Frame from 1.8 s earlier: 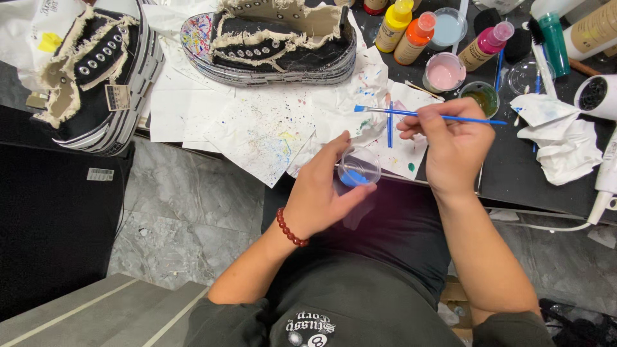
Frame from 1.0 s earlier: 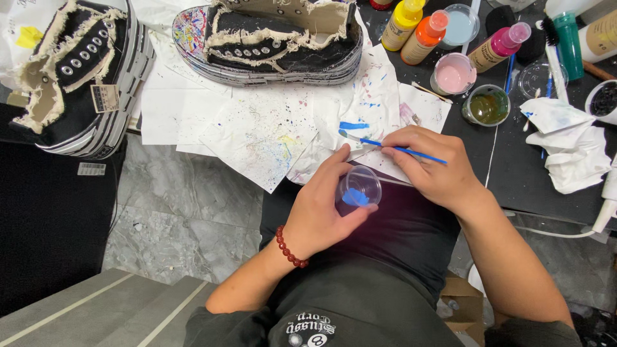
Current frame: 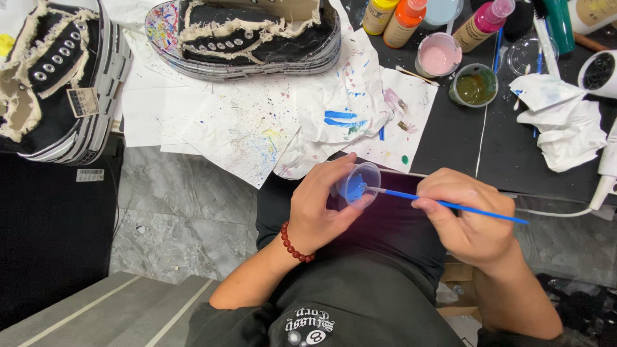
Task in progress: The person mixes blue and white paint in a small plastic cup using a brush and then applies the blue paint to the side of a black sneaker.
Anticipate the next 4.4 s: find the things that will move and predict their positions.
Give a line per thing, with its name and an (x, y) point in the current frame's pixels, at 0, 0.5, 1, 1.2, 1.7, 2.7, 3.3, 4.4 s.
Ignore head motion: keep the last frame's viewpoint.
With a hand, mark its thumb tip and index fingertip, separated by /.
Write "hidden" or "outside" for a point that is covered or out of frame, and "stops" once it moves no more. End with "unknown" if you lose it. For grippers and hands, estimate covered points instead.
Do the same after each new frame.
blue-handled paintbrush: (443, 203) (451, 214) (455, 207) (462, 211) (461, 216) (510, 186) (292, 141) (304, 123)
small plastic cup of blue paint: (359, 184) (372, 194) (377, 200) (379, 201) (387, 204) (469, 185) stops
left hand: (368, 197)/(349, 166) (379, 202)/(362, 169) (384, 206)/(366, 173) (385, 207)/(369, 174) (391, 208)/(374, 172) (430, 194)/(432, 158) (283, 148)/(278, 117) (301, 139)/(285, 102)
right hand: (424, 198)/(430, 194) (423, 205)/(430, 202) (433, 200)/(440, 199) (438, 203)/(444, 202) (441, 207)/(446, 207) (482, 226)/(506, 183) (297, 151)/(298, 143) (301, 127)/(310, 129)

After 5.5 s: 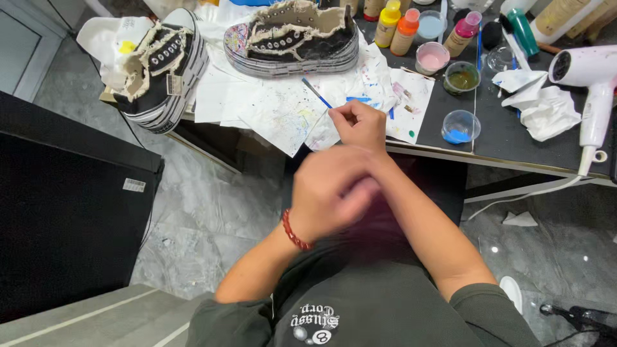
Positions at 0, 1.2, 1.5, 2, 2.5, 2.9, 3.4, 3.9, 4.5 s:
blue-handled paintbrush: (333, 109) (319, 104) (323, 110) (320, 111) (312, 108) (301, 114) (317, 114) (338, 114) (346, 114)
left hand: (357, 179)/(355, 156) (309, 104)/(303, 84) (320, 114)/(305, 93) (305, 111)/(300, 91) (293, 127)/(286, 110) (291, 115)/(286, 97) (306, 118)/(297, 93) (332, 119)/(326, 88) (327, 126)/(324, 113)
right hand: (334, 112)/(339, 114) (319, 106)/(324, 111) (322, 105)/(329, 112) (320, 115)/(326, 119) (311, 107)/(318, 114) (302, 115)/(309, 120) (315, 117)/(321, 121) (335, 116)/(332, 113) (342, 118)/(340, 120)

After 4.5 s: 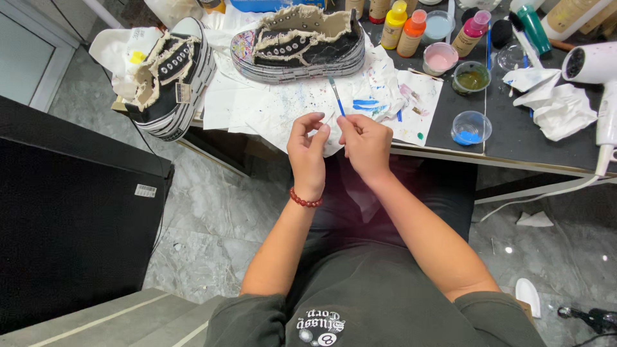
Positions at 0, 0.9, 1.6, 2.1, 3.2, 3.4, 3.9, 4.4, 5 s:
blue-handled paintbrush: (344, 116) (509, 114) (502, 118) (509, 114) (499, 116) (503, 116) (499, 117) (513, 99) (330, 107)
left hand: (326, 130)/(323, 117) (336, 154)/(331, 155) (339, 155)/(337, 157) (342, 155)/(339, 158) (343, 156)/(341, 159) (342, 157)/(341, 160) (343, 158)/(342, 161) (344, 160)/(343, 163) (334, 111)/(327, 92)
right hand: (341, 120)/(339, 123) (526, 117)/(532, 120) (520, 117)/(521, 118) (532, 117)/(531, 116) (519, 119)/(526, 123) (520, 122)/(526, 122) (515, 118)/(520, 121) (529, 101)/(529, 95) (332, 116)/(326, 111)

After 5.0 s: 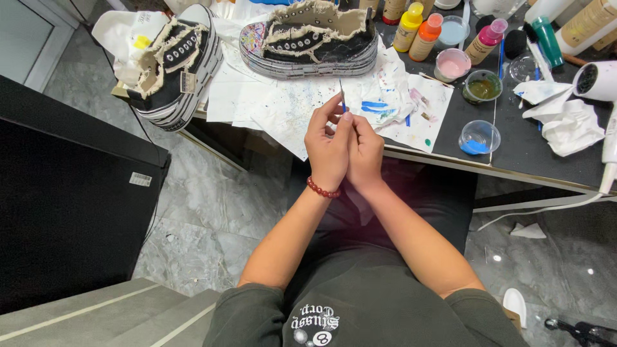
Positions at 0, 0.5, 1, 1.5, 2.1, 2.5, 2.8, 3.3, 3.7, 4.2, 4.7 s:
blue-handled paintbrush: (345, 111) (335, 113) (327, 117) (314, 113) (306, 107) (301, 107) (307, 102) (362, 125) (558, 139) (523, 147) (518, 147)
left hand: (349, 116)/(344, 96) (344, 112)/(332, 93) (334, 120)/(316, 106) (326, 113)/(304, 103) (312, 104)/(294, 86) (303, 99)/(294, 86) (308, 98)/(299, 90) (305, 124)/(300, 107) (359, 153)/(351, 159) (411, 165)/(407, 162) (414, 166)/(413, 159)
right hand: (347, 120)/(340, 115) (338, 118)/(335, 119) (331, 119)/(325, 121) (318, 115)/(316, 118) (313, 115)/(306, 127) (308, 112)/(302, 127) (314, 107)/(311, 122) (365, 134)/(356, 138) (569, 145)/(572, 140) (544, 153)/(548, 152) (548, 160)/(551, 160)

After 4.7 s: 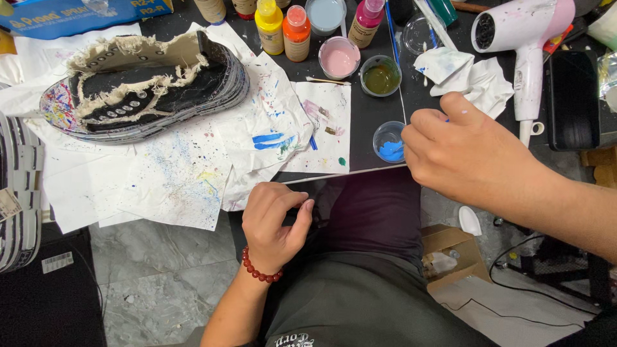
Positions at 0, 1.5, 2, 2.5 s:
blue-handled paintbrush: (406, 143) (374, 173) (353, 200) (328, 205)
black sneaker with multicolored toe cap: (145, 90) (145, 78) (110, 73) (79, 69)
left hand: (309, 199)/(304, 197) (116, 103)/(109, 76) unknown
right hand: (437, 152)/(439, 152) (374, 172)/(368, 168) (355, 200)/(347, 196) (331, 209)/(324, 207)

